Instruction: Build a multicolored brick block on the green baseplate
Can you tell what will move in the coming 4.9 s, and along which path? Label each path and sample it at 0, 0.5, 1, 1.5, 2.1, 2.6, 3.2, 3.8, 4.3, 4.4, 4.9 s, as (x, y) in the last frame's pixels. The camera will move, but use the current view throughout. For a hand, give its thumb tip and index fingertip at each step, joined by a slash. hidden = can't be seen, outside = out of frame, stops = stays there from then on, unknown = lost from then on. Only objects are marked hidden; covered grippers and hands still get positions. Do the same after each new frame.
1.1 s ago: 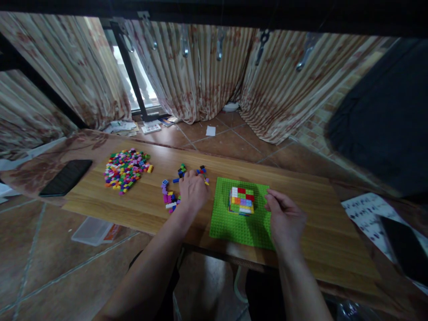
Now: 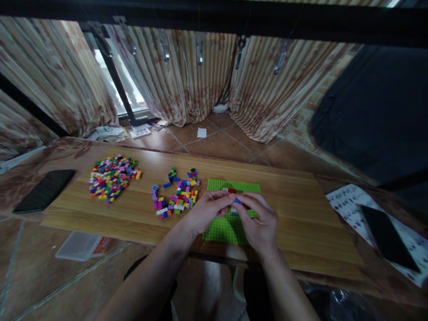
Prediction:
small blue brick: (237, 202) (251, 194) (246, 203) (245, 203) (246, 202) (244, 203) hidden hidden (241, 203) stops
small yellow brick: hidden (229, 190) (211, 181) (212, 183) (214, 185) (217, 188) (220, 191) (219, 192) (197, 183) hidden hidden
left hand: (238, 196)/(237, 204) (228, 188)/(229, 193) (216, 184)/(215, 183) (218, 187)/(216, 189) (219, 189)/(219, 189) (224, 192)/(223, 193) (225, 194)/(227, 196) (227, 194)/(225, 195) (198, 185)/(201, 185) (188, 185)/(193, 185) (186, 189)/(190, 192)
right hand: (236, 203)/(232, 198) (248, 196)/(248, 193) (244, 202)/(245, 199) (247, 200)/(243, 199) (248, 201)/(246, 200) (244, 201)/(243, 199) (240, 200)/(243, 199) (239, 199)/(244, 198) (264, 190)/(259, 196) (262, 191)/(260, 195) (240, 198)/(242, 197)

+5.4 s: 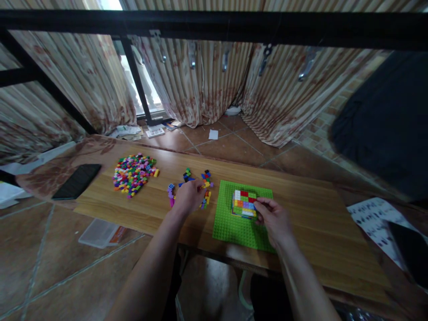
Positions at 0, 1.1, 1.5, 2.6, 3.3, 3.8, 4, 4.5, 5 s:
small black brick: hidden (206, 172) (206, 172) (206, 172) hidden hidden hidden hidden (252, 211)
left hand: (202, 189)/(204, 194) (184, 176)/(186, 174) (186, 181)/(191, 181) (191, 179)/(194, 176) (206, 169)/(206, 171) (208, 171)/(206, 172) (210, 167)/(208, 169) (269, 200)/(268, 200) (232, 181)/(229, 188)
right hand: (254, 201)/(256, 201) (264, 200)/(264, 201) (263, 200)/(263, 200) (262, 200)/(262, 200) (266, 200)/(265, 201) (273, 197)/(270, 201) (275, 197)/(272, 199) (262, 207)/(261, 199) (259, 214)/(255, 211)

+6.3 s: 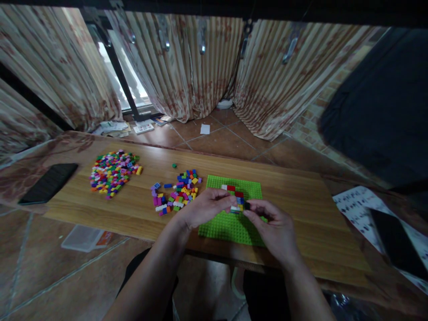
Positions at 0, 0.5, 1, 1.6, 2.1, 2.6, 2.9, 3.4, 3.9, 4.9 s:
small black brick: (247, 206) (244, 207) hidden hidden hidden hidden (221, 193) (228, 199) (231, 201) (238, 206)
left hand: (239, 199)/(230, 213) (231, 195)/(229, 198) (243, 205)/(232, 187) (240, 203)/(233, 187) (238, 202)/(233, 187) (221, 177)/(218, 176) (217, 169)/(232, 180) (225, 175)/(239, 187) (238, 202)/(235, 194) (227, 196)/(222, 180)
right hand: (246, 212)/(246, 205) (242, 211)/(242, 208) (243, 210)/(241, 206) (247, 205)/(242, 204) (242, 200)/(241, 205) (260, 195)/(255, 199) (247, 201)/(246, 192) (230, 205)/(228, 196) (233, 206)/(230, 195) (239, 210)/(235, 201)

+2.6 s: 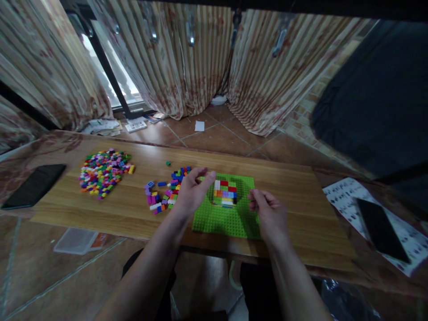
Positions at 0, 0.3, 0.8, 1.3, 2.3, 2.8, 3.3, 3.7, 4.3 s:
small black brick: hidden (214, 189) (220, 194) (224, 197) (231, 201) stops
left hand: (215, 173)/(212, 173) (210, 165)/(226, 176) (218, 171)/(233, 182) (231, 197)/(229, 190) (221, 192)/(216, 177) (229, 199)/(222, 180) (233, 200)/(223, 179) (232, 199)/(224, 179) (232, 199)/(225, 182)
right hand: (254, 189)/(249, 194) (241, 196)/(239, 187) (225, 200)/(222, 192) (227, 201)/(224, 190) (234, 205)/(229, 197) (238, 202)/(237, 196) (236, 197)/(235, 204) stops

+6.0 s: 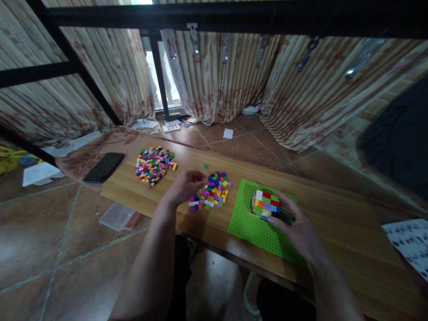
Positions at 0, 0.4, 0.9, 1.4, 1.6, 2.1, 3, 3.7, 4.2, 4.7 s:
small orange brick: hidden hidden hidden (252, 208) (255, 206) (257, 204) (261, 200) (273, 209) stops
small yellow brick: hidden hidden (230, 198) (256, 206) (260, 207) (262, 209) (288, 203) (305, 202) (309, 202) (309, 202)
left hand: (207, 183)/(207, 182) (207, 203)/(213, 200) (231, 203)/(232, 199) (256, 204)/(258, 201) (259, 200)/(259, 199) (265, 207)/(263, 201) (262, 206)/(266, 198) (274, 213)/(275, 208) (268, 215)/(272, 201) (271, 213)/(269, 209)
right hand: (268, 215)/(276, 194) (269, 212)/(279, 191) (280, 209)/(283, 198) (255, 212)/(252, 203) (258, 212)/(256, 202) (260, 211)/(257, 203) (285, 206)/(288, 199) (301, 204)/(303, 197) (306, 204)/(307, 198) (306, 204)/(306, 199)

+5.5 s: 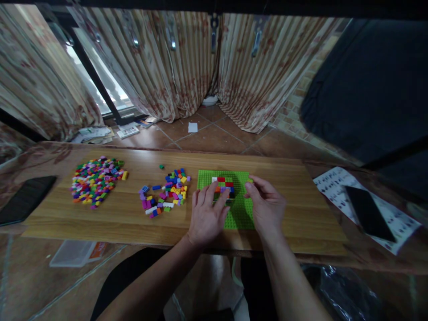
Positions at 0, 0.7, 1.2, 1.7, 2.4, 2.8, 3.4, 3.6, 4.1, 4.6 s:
small yellow brick: (250, 180) (247, 181) (240, 183) (221, 194) stops
left hand: (226, 207)/(229, 191) (223, 207)/(229, 192) (221, 209)/(227, 187) (203, 197)/(207, 183) (213, 205)/(219, 196) (213, 205)/(219, 195) (218, 206)/(221, 197) (219, 208)/(224, 196) (218, 200)/(222, 195) (210, 193)/(213, 189)
right hand: (247, 183)/(248, 178) (244, 183)/(245, 178) (236, 187)/(238, 180) (217, 197)/(215, 192) (219, 199)/(216, 189) (224, 196)/(222, 193) (225, 194)/(220, 194) (225, 194)/(220, 196) (226, 192)/(220, 194) (247, 184)/(242, 180)

